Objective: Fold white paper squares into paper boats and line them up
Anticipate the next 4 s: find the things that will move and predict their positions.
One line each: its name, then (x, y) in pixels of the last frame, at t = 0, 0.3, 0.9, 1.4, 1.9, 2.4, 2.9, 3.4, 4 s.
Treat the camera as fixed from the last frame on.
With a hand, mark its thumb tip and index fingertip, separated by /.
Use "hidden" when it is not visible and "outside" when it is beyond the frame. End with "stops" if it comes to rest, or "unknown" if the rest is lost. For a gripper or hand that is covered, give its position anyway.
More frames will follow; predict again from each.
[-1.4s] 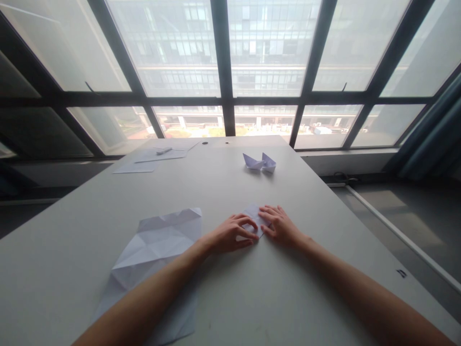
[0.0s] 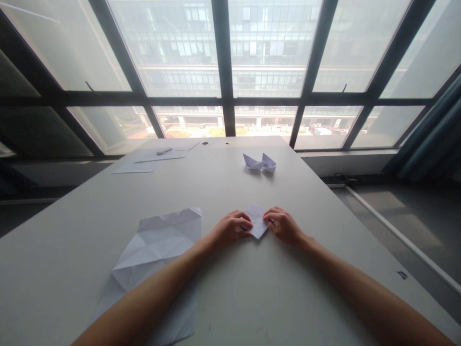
left hand: (253, 235)/(254, 230) (253, 234)/(253, 230) (252, 232)/(253, 227) (250, 225)/(253, 222) (244, 217)/(248, 211) (243, 220)/(248, 221) (251, 227)/(248, 215) (251, 229)/(256, 228) (250, 230)/(255, 233)
right hand: (269, 222)/(263, 225) (269, 222)/(262, 223) (270, 225)/(261, 223) (271, 226)/(262, 220) (269, 217)/(268, 217) (271, 222)/(264, 224) (262, 234)/(258, 235) (263, 227)/(259, 227) (268, 219)/(264, 221)

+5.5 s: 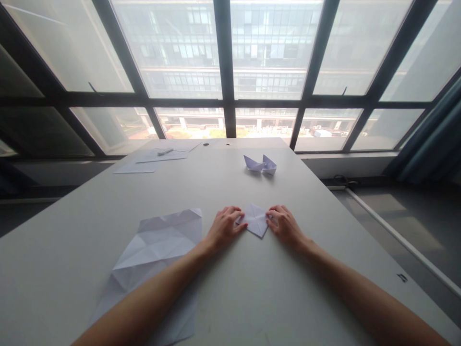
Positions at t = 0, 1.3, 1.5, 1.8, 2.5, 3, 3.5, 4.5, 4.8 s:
left hand: (246, 225)/(246, 217) (247, 226)/(248, 209) (247, 225)/(248, 209) (247, 223)/(246, 208) (244, 215)/(245, 214) (244, 221)/(247, 223) (253, 238)/(259, 219) (253, 235)/(255, 214) (250, 230)/(252, 215)
right hand: (268, 219)/(264, 217) (269, 220)/(265, 214) (270, 217)/(266, 213) (269, 215)/(267, 209) (269, 213)/(269, 214) (273, 219)/(262, 219) (260, 227)/(256, 219) (257, 232)/(255, 214) (261, 230)/(257, 215)

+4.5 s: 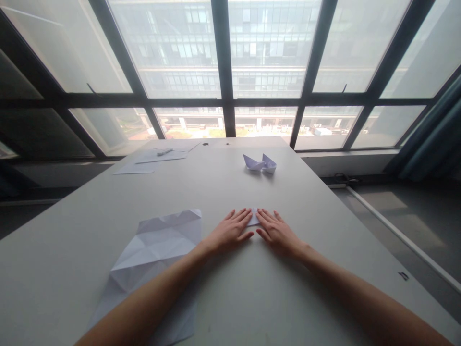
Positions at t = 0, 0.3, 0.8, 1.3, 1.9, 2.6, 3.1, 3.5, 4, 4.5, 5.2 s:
left hand: (253, 234)/(255, 213) (250, 229)/(252, 214) (249, 228)/(250, 218) (250, 228)/(254, 230) (252, 235)/(260, 219) (252, 234)/(260, 224) (251, 233)/(260, 226) (251, 233)/(259, 226) (250, 230)/(257, 224) (247, 226)/(250, 218) (247, 222)/(249, 216)
right hand: (257, 231)/(255, 213) (261, 229)/(257, 214) (259, 228)/(254, 225) (268, 222)/(259, 221) (260, 228)/(254, 216) (260, 222)/(262, 208) (257, 233)/(262, 207) (255, 239)/(262, 208) (257, 233)/(259, 211) (265, 222)/(260, 222) (263, 222)/(259, 218)

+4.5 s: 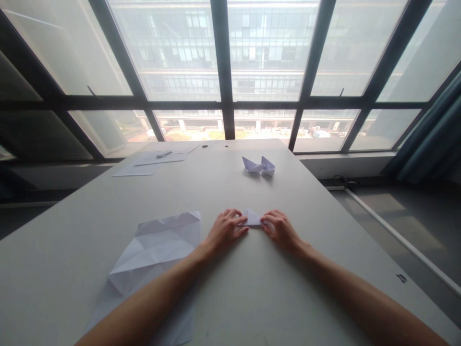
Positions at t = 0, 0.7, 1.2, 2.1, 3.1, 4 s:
right hand: (264, 225)/(259, 224) (262, 224)/(258, 220) (268, 219)/(264, 205) (258, 235)/(257, 238) (256, 234)/(250, 230) (256, 235)/(251, 219)

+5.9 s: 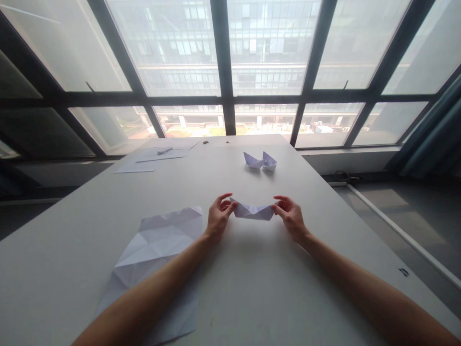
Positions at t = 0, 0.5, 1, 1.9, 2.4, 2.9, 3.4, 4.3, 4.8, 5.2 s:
white folded paper boat: (254, 211) (251, 203) (252, 220) (257, 220) (254, 214) (258, 223) (266, 215) (253, 220) stops
left hand: (237, 203)/(232, 194) (235, 200)/(235, 196) (250, 214)/(237, 190) (256, 224)/(257, 210) (254, 220)/(254, 205) (253, 219)/(257, 212) (252, 215)/(255, 207) (247, 214)/(245, 203) (252, 217)/(250, 204) (252, 222)/(254, 207)
right hand: (273, 205)/(273, 198) (273, 206)/(272, 204) (259, 220)/(258, 221) (255, 224)/(262, 227) (255, 228)/(254, 225) (257, 222)/(255, 228) (264, 212)/(270, 221) (260, 219)/(263, 225) (266, 220)/(268, 222) (266, 223)/(270, 221)

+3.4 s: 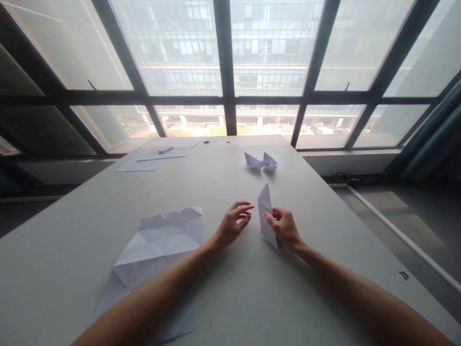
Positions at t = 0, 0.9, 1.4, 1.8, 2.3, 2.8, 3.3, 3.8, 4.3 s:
white folded paper boat: (267, 216) (253, 221) (254, 223) (255, 223) (257, 227) (257, 227) (259, 224) (262, 217) (261, 216)
left hand: (252, 216)/(255, 207) (247, 215)/(245, 204) (253, 218)/(251, 205) (252, 223)/(254, 207) (253, 224)/(257, 216) (250, 226)/(256, 216) (251, 221)/(254, 212) (243, 211)/(246, 205) (250, 216)/(252, 211)
right hand: (264, 213)/(270, 222) (260, 220)/(263, 225) (266, 221)/(268, 223) (266, 224)/(270, 222) (267, 224)/(266, 218) (264, 223)/(262, 216) (267, 222)/(260, 215) (278, 203)/(276, 205) (267, 214)/(268, 218)

